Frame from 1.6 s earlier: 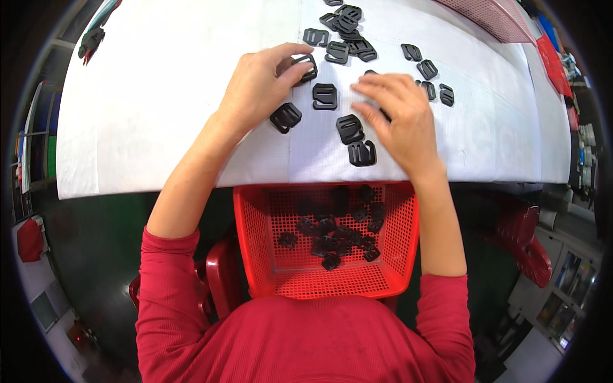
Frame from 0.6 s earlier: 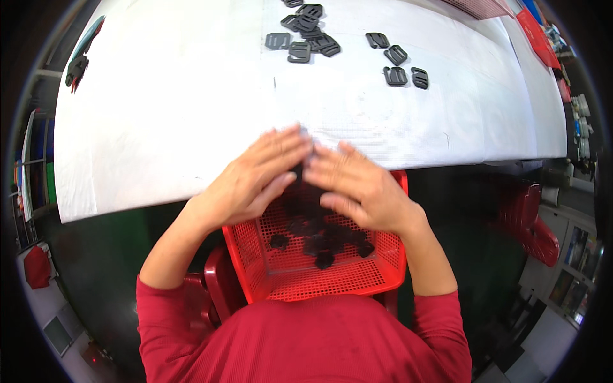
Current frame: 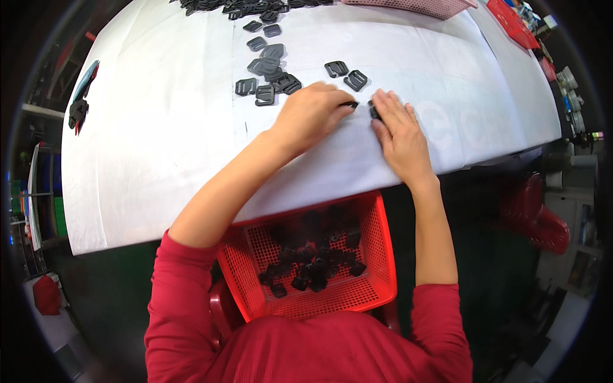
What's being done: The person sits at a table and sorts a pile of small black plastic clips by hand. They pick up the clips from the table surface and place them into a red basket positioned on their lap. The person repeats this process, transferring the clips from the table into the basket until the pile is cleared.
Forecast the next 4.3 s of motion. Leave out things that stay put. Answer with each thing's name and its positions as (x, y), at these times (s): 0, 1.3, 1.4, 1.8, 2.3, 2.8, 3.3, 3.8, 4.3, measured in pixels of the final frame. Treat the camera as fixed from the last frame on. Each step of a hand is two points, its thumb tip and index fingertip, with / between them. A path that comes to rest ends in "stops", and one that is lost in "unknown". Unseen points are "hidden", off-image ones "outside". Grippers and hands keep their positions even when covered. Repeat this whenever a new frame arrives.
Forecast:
black plastic clip: (349, 104) (278, 145) stops
black plastic clip: (374, 109) (347, 154) stops
black plastic clip: (264, 95) (258, 105) (262, 105) (260, 114) (263, 122) stops
black plastic clip: (246, 87) (246, 87) (246, 87) (246, 87) (254, 83) (263, 109) stops
black plastic clip: hidden (267, 73) (270, 70) (280, 94) stops
left hand: (350, 113)/(351, 100) (257, 110)/(259, 94) (265, 108)/(262, 91) (264, 126)/(265, 111) (255, 93)/(256, 78) (253, 91)/(254, 87) (263, 37)/(260, 26) (260, 61)/(258, 55) (228, 49)/(228, 50)
right hand: (372, 124)/(372, 102) (286, 88)/(284, 78) (281, 81)/(278, 69) (294, 88)/(292, 86) (284, 61)/(281, 58) (285, 69)/(278, 58) (282, 46)/(277, 31) (285, 22)/(277, 15) (291, 22)/(290, 16)

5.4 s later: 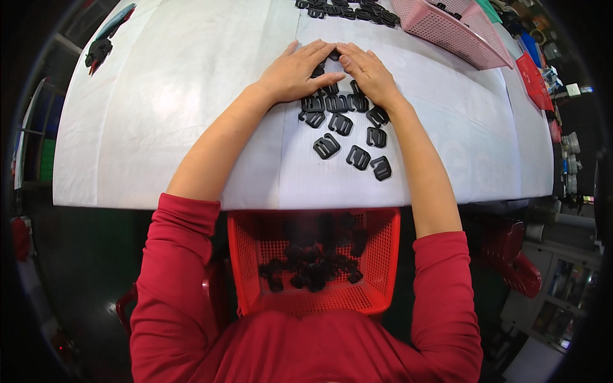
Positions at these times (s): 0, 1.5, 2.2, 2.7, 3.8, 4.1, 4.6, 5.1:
black plastic clip: hidden hidden hidden hidden (342, 71) (342, 71) (339, 73) (379, 82)
left hand: (338, 79)/(332, 44) (309, 31)/(318, 32) (296, 24)/(297, 20) (276, 80)/(275, 56) (323, 97)/(325, 79) (325, 108)/(327, 96) (342, 147)/(316, 145) (325, 102)/(326, 91)
right hand: (340, 62)/(337, 47) (365, 3)/(373, 0) (349, 2)/outside (317, 63)/(307, 60) (341, 109)/(343, 94) (363, 115)/(365, 105) (339, 83)/(337, 74) (373, 73)/(371, 66)

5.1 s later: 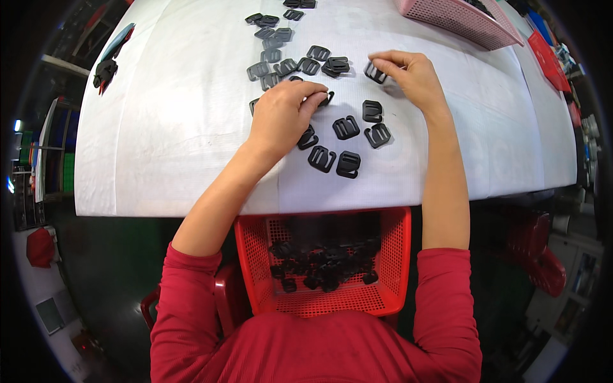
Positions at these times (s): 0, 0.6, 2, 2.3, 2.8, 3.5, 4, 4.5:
black plastic clip: hidden hidden hidden hidden (281, 111) (298, 108) (322, 143) (322, 143)
left hand: (322, 100)/(323, 88) (284, 62)/(290, 53) (277, 88)/(279, 79) (309, 107)/(314, 89) (276, 117)/(281, 97) (297, 121)/(295, 114) (262, 56)/(245, 35) (341, 50)/(341, 37)
right hand: (371, 63)/(369, 57) (379, 60)/(375, 54) (317, 74)/(316, 60) (365, 62)/(363, 49) (312, 166)/(301, 133) (308, 103)/(298, 92) (323, 65)/(323, 61) (359, 34)/(356, 30)

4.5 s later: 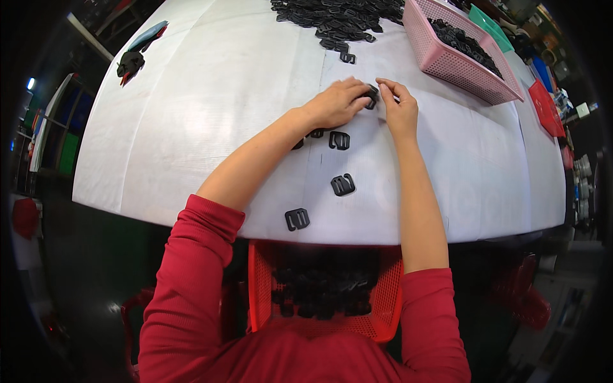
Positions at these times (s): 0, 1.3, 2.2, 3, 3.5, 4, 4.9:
red plastic basket: (324, 289) (324, 289) (324, 289) (324, 289) (324, 289) (325, 290) (384, 245)
left hand: (363, 98)/(363, 84) (354, 112)/(355, 101) (333, 91)/(335, 83) (317, 156)/(303, 97) (325, 194)/(317, 152) (263, 267)/(252, 239) (282, 245)/(293, 192)
right hand: (381, 85)/(378, 81) (398, 116)/(395, 113) (398, 124)/(398, 118) (378, 117)/(395, 98) (332, 182)/(327, 152) (387, 264)/(397, 241) (477, 309)/(459, 286)

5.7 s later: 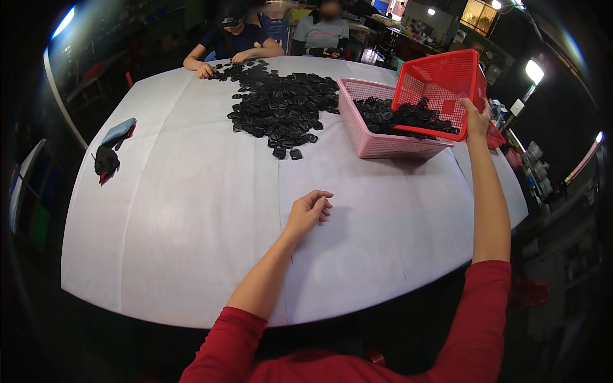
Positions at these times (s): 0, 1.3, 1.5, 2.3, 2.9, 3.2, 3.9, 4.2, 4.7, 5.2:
red plastic basket: (439, 96) (436, 210) (440, 203) (435, 206) stops
heap of black clips: (278, 117) (278, 117) (278, 117) (278, 128) (282, 133) (282, 133) (287, 154) (293, 177) (296, 197) (291, 201)
left hand: (325, 198)/(332, 197) (320, 197)/(328, 196) (313, 190)/(320, 186) (235, 101)/(229, 103) (270, 92)/(269, 92) (275, 95)/(280, 96) (279, 124)/(282, 121) (285, 143)/(289, 138) (290, 173)/(296, 167) (247, 156)/(261, 164)
right hand: (463, 97)/(480, 98) (483, 236)/(472, 230) (484, 222)/(489, 221) (318, 110)/(331, 107) (295, 97)/(302, 92) (293, 99)/(294, 91) (295, 121)/(293, 119) (300, 137)/(297, 136) (306, 164)/(302, 159) (300, 129)/(301, 126)

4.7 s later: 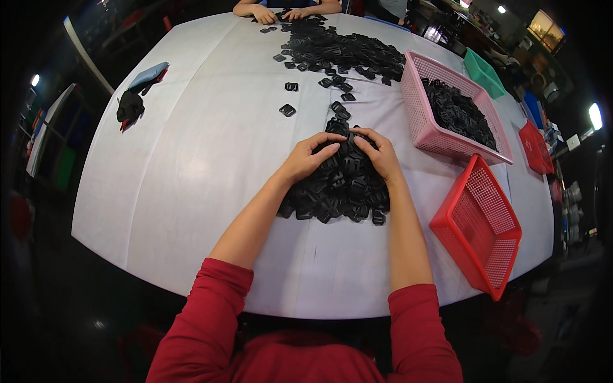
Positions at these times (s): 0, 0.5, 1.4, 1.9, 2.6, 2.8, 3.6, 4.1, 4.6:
left hand: (336, 148)/(343, 142) (288, 119)/(303, 130) (282, 111)/(296, 117) (265, 114)/(282, 119) (321, 303)/(334, 281) (315, 311)/(336, 285) (305, 315)/(320, 302) (293, 318)/(292, 299) (287, 326)/(288, 313)
right hand: (356, 140)/(352, 134) (355, 97)/(357, 95) (350, 163)/(350, 147) (530, 277)/(538, 272) (496, 266)/(488, 275) (498, 264)/(490, 273) (495, 261)/(483, 269) (515, 261)/(509, 266) (508, 260)/(509, 253)

